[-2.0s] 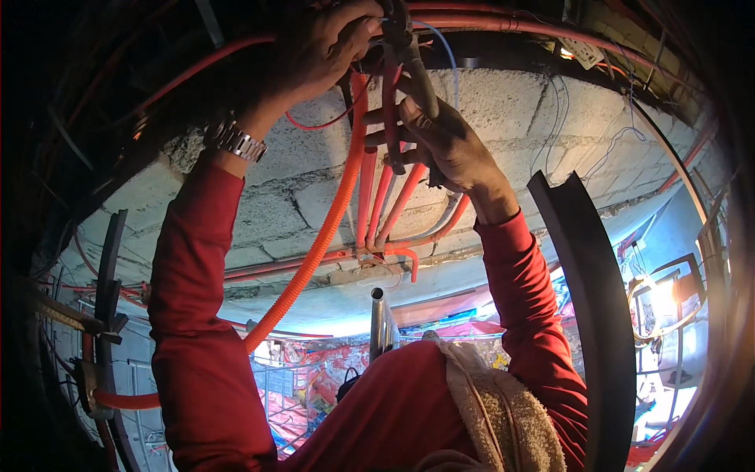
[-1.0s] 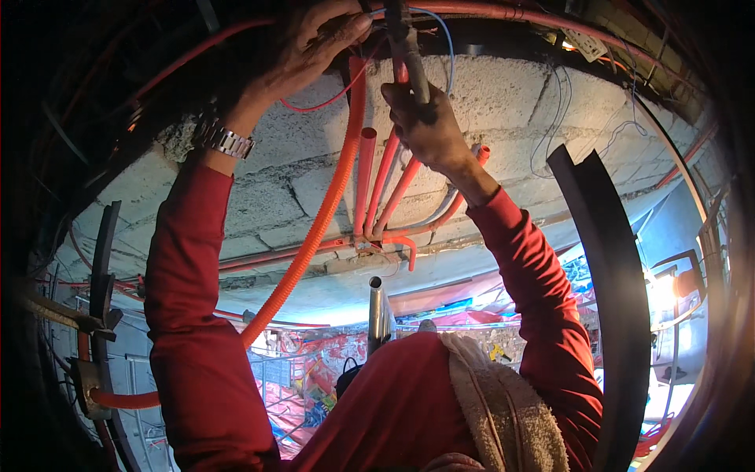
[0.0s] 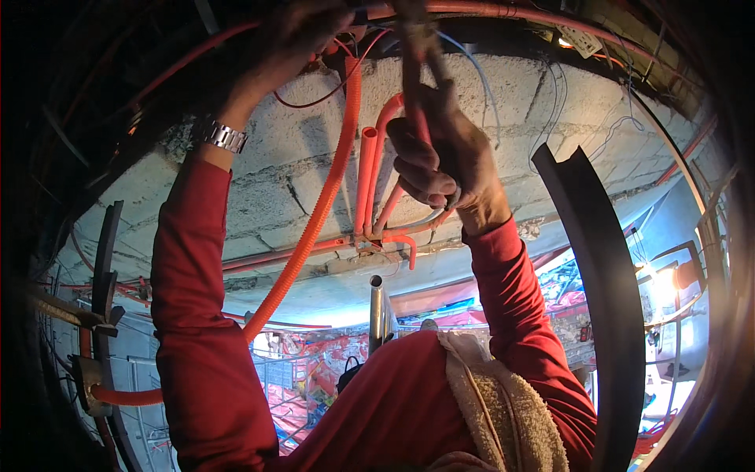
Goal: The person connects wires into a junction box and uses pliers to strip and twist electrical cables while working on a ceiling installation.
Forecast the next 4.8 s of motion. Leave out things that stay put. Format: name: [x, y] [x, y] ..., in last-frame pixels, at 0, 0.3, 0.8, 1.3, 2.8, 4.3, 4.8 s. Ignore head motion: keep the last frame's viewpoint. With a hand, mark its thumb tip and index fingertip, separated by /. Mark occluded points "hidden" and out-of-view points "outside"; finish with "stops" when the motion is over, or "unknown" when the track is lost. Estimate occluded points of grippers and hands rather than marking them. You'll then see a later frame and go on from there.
red-handled combination pliers: [422, 73] [499, 87] [516, 211] [485, 232] [452, 136] [412, 77] [416, 82]
yellow-handled long-nose pliers: hidden hidden hidden hidden hidden [341, 134] [333, 96]
blue wire bundled with red wire: [363, 12] hidden hidden hidden [343, 20] stops
left hand: outside/[342, 15] [349, 5]/[337, 18] [332, 8]/[316, 22] outside outside/[195, 8] [295, 178]/[326, 158] [294, 116]/[333, 95]
right hand: [453, 93]/[422, 136] [496, 83]/[477, 118] [505, 224]/[502, 236] [476, 243]/[472, 254] [441, 171]/[445, 140] [420, 121]/[419, 89] [424, 125]/[427, 98]

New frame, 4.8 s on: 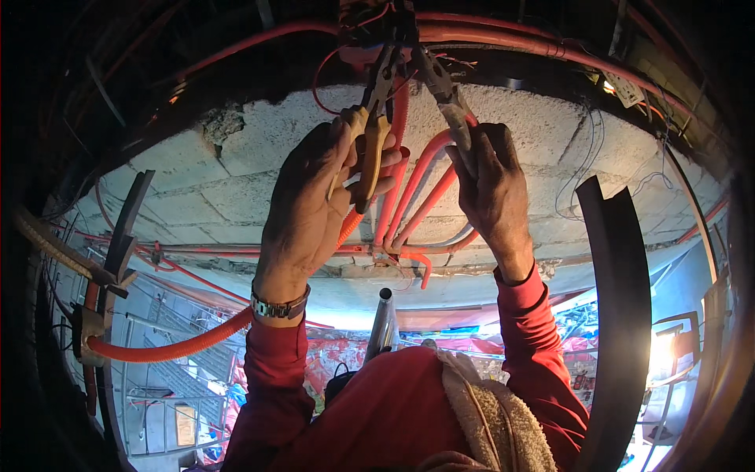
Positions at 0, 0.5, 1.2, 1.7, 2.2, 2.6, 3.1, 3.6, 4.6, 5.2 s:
red-handled combination pliers: [455, 111] [456, 115] [432, 70] [432, 69] [419, 64] [413, 70] [474, 104] [446, 100] [531, 187] [521, 188]
yellow-handled long-nose pliers: [372, 116] [375, 104] [369, 101] [370, 100] [367, 100] [378, 97] [380, 112] [401, 122] [333, 96] hidden
blue wire bundled with red wire: [395, 44] [410, 48] hidden hidden hidden hidden [391, 56] [386, 58] [405, 58] [405, 58]
left hand: [331, 130]/[372, 114] [344, 114]/[372, 115] [323, 110]/[360, 129] [328, 106]/[376, 106] [331, 105]/[374, 123] [365, 109]/[388, 124] [389, 142]/[378, 137] [394, 136]/[422, 141] [349, 132]/[346, 119] [301, 65]/[284, 69]
right hand: [456, 155]/[463, 129] [457, 157]/[468, 133] [455, 113]/[453, 76] [456, 117]/[449, 82] [435, 120]/[428, 78] [420, 141]/[420, 89] [494, 155]/[457, 99] [465, 154]/[446, 108] [515, 215]/[506, 193] [507, 206]/[503, 189]

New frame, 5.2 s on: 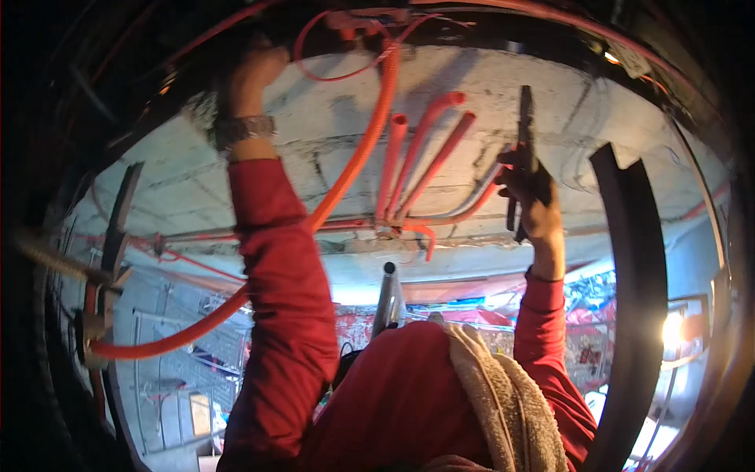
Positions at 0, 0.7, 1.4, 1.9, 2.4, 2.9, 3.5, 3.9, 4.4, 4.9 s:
red-handled combination pliers: [524, 153] hidden hidden [577, 69] stops
blue wire bundled with red wire: [385, 14] [385, 14] [385, 14] [385, 14] [363, 16] [390, 8] [408, 14] [407, 19] [404, 9] [410, 10]
left hand: [282, 41]/[265, 46] [290, 47]/[288, 35] [286, 44]/[275, 45] outside/[245, 7] outside/[338, 5] [389, 19]/[379, 13] [389, 15]/[393, 9] [381, 20]/[395, 18] [381, 11]/[398, 6] [378, 8]/outside
right hand: [509, 173]/[504, 155] [545, 60]/[543, 34] [548, 50]/[542, 36] [453, 126]/[414, 84] [448, 113]/[428, 59] [476, 123]/[477, 95] [484, 77]/[485, 35] [453, 56]/[441, 25] [435, 32]/[426, 14] [435, 29]/[435, 13]

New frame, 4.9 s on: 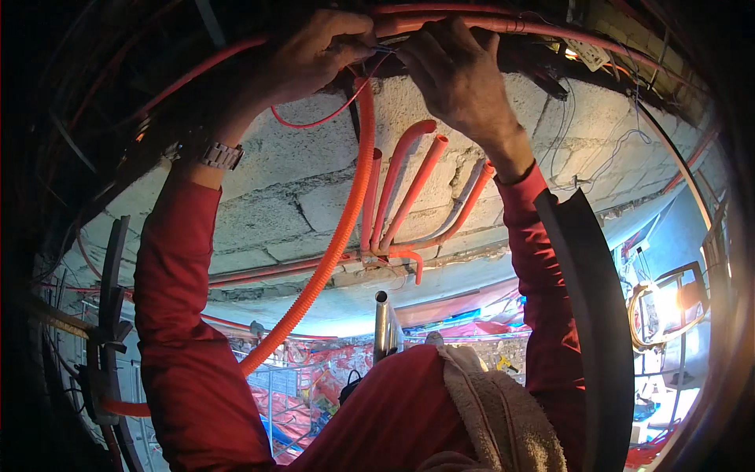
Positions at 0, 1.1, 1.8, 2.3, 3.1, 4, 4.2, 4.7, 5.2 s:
blue wire bundled with red wire: [383, 48] [385, 48] [388, 50] [395, 48] [416, 44] [405, 45] [397, 55] [397, 50] [393, 57]
thin looped red wire: [303, 126] [279, 129] [283, 123] [290, 122] [293, 127] [283, 125] [284, 126] [285, 122] [293, 120]
left hand: [351, 45]/[357, 27] [377, 42]/[375, 31] [382, 48]/[376, 42] [382, 41]/[385, 37] [373, 45]/[378, 35] [386, 54]/[386, 43] [382, 56]/[381, 45] [377, 50]/[372, 43] [375, 54]/[380, 31]
right hand: [406, 61]/[405, 46] [407, 56]/[408, 46] [413, 49]/[405, 37] [419, 51]/[407, 39] [413, 43]/[407, 39] [427, 58]/[409, 41] [429, 62]/[414, 39] [429, 62]/[414, 49] [394, 83]/[393, 76]

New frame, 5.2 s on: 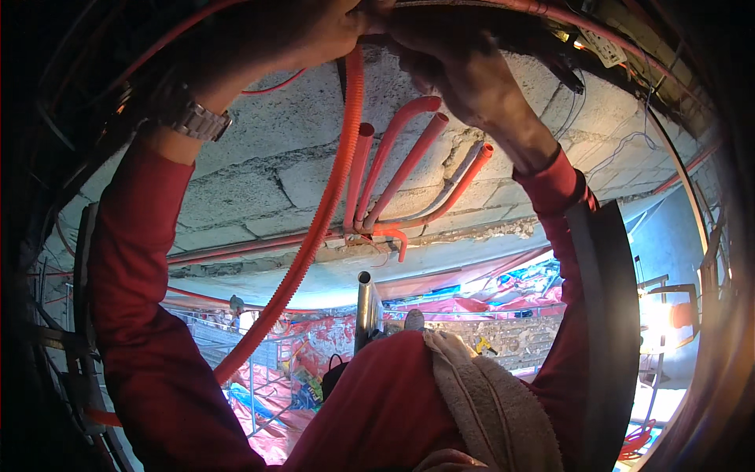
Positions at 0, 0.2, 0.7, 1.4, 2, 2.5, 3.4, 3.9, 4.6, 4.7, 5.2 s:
red-handled combination pliers: [564, 72] [564, 72] [564, 72] [564, 72] [564, 72] [564, 72] [564, 72] [564, 94] [563, 130] [536, 157] [458, 115]
blue wire bundled with red wire: [391, 23] [390, 26] [401, 17] [404, 19] [407, 21] [392, 14] [388, 33] [387, 24] [374, 26] stops
left hand: [374, 14]/outside [380, 24]/[378, 20] [384, 12]/[364, 2] [389, 13]/[368, 10] [392, 8]/[375, 16] [381, 8]/[366, 0] [384, 22]/[369, 18] [384, 26]/[375, 20] [367, 29]/[368, 22] [371, 28]/[369, 23] [375, 36]/[374, 26]
right hand: [394, 49]/[393, 42] [417, 34]/[406, 45] [438, 49]/[433, 36] [405, 43]/[388, 12] [457, 33]/[459, 2] [435, 44]/[431, 32] [405, 34]/[391, 37] [528, 56]/[534, 37] [534, 149]/[530, 122] [508, 183]/[502, 153] [471, 165]/[462, 116]

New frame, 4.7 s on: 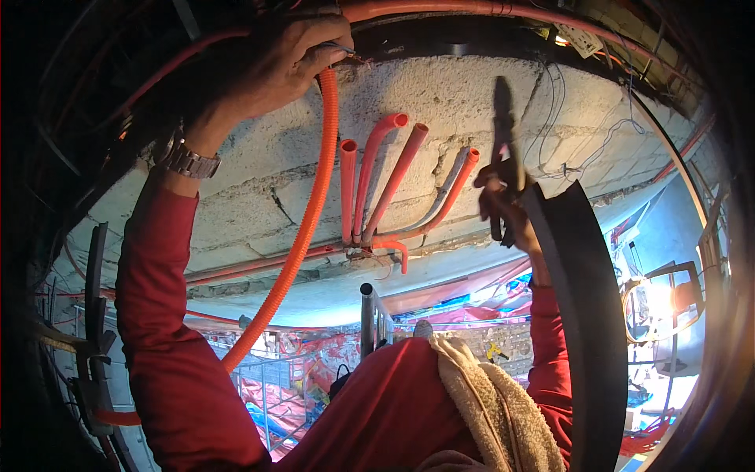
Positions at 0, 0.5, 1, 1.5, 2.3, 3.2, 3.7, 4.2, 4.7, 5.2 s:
red-handled combination pliers: [505, 153] [424, 123] [414, 117] [403, 124] [430, 117] [415, 114] [412, 131] [434, 120] [438, 81] [433, 69]
left hand: [342, 53]/[341, 48] [345, 60]/[345, 51] [348, 51]/[344, 53] [345, 54]/[341, 58] [351, 46]/[339, 58] [345, 48]/[338, 53] [341, 46]/[337, 53] [346, 39]/[347, 26] [344, 37]/[347, 30] [340, 44]/[340, 29]
right hand: [488, 184]/[480, 155] [451, 170]/[436, 125] [430, 156]/[424, 117] [419, 177]/[414, 150] [453, 145]/[442, 106] [432, 151]/[425, 120] [443, 163]/[426, 183] [447, 153]/[442, 115] [462, 112]/[450, 78] [459, 97]/[450, 68]

